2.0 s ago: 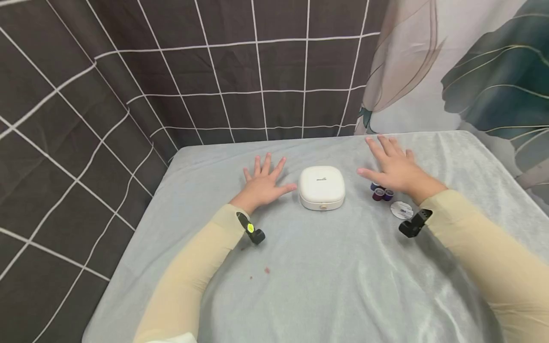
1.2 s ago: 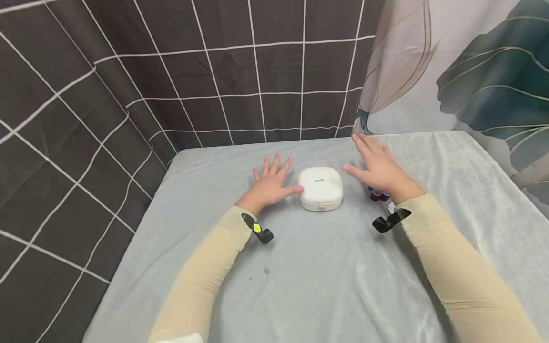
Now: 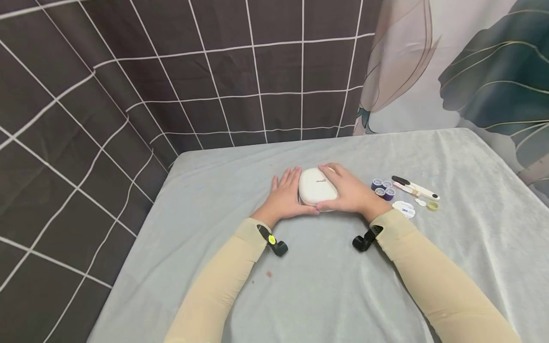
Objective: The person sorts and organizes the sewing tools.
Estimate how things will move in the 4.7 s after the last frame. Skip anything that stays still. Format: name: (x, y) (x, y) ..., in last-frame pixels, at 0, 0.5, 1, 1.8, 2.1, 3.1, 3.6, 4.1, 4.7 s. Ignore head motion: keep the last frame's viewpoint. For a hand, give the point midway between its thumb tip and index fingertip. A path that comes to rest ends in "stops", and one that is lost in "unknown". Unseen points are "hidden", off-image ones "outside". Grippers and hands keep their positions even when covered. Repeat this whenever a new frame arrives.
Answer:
white sewing box lid: (317, 186) (317, 186) (317, 185) (318, 177) (318, 170) (318, 160) (318, 153) stops
right hand: (321, 186) (321, 185) (321, 185) (320, 172) (320, 162) (321, 148) (322, 128) (324, 118) (327, 116)

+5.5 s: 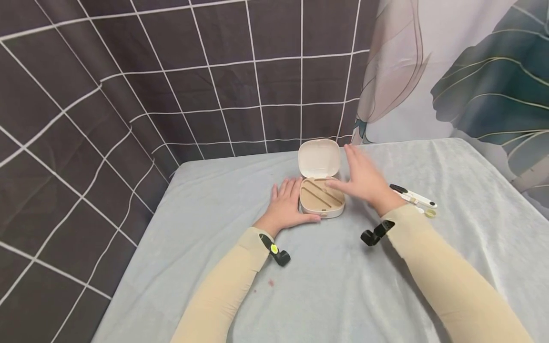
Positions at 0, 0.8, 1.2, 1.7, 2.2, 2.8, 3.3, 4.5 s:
right hand: (339, 163) (334, 195) (331, 198) (333, 198) stops

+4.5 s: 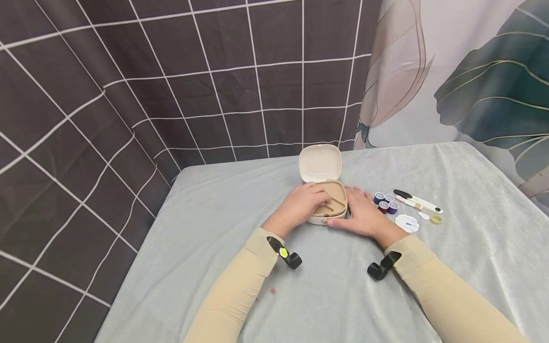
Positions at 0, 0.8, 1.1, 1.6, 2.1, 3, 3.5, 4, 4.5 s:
tan divided tray: (328, 198) (306, 184) (293, 179) (281, 180) (275, 187) (277, 192) stops
left hand: (333, 205) (309, 188) (296, 183) (283, 184) (278, 190) (279, 196) (278, 195) (277, 196) (283, 182)

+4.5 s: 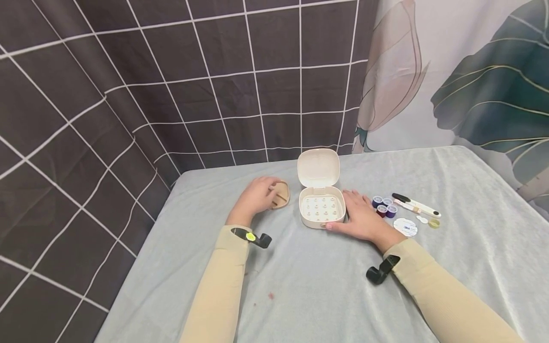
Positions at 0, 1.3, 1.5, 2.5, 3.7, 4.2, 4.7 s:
blue thread spool: (377, 202) (377, 202) (377, 202) (376, 204) (366, 197) (346, 186) (329, 186)
left hand: (282, 186) (313, 207) stops
right hand: (337, 209) (335, 209) (336, 210) (377, 194) (372, 191) (351, 181) (335, 180)

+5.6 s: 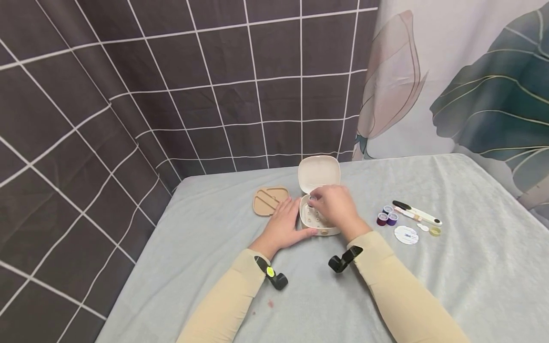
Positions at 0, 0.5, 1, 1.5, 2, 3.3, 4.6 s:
right hand: (313, 199) (309, 203) (308, 202) (310, 202) (311, 203) (363, 184) (393, 206)

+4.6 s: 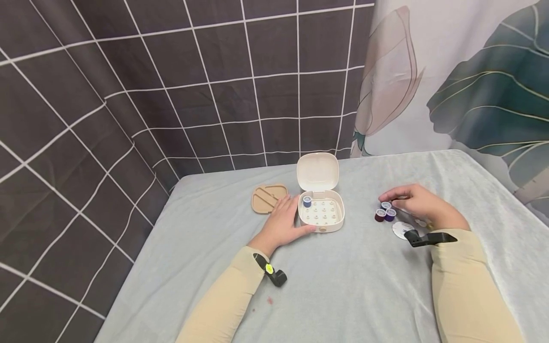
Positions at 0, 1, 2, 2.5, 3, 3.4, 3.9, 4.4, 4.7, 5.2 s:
blue thread spool: (386, 206) (385, 205) (373, 193) (361, 191) (350, 189) (338, 191) (325, 196) (320, 199) stops
right hand: (391, 202) (389, 204) (380, 190) (367, 188) (356, 186) (344, 187) (331, 194) (324, 198) stops

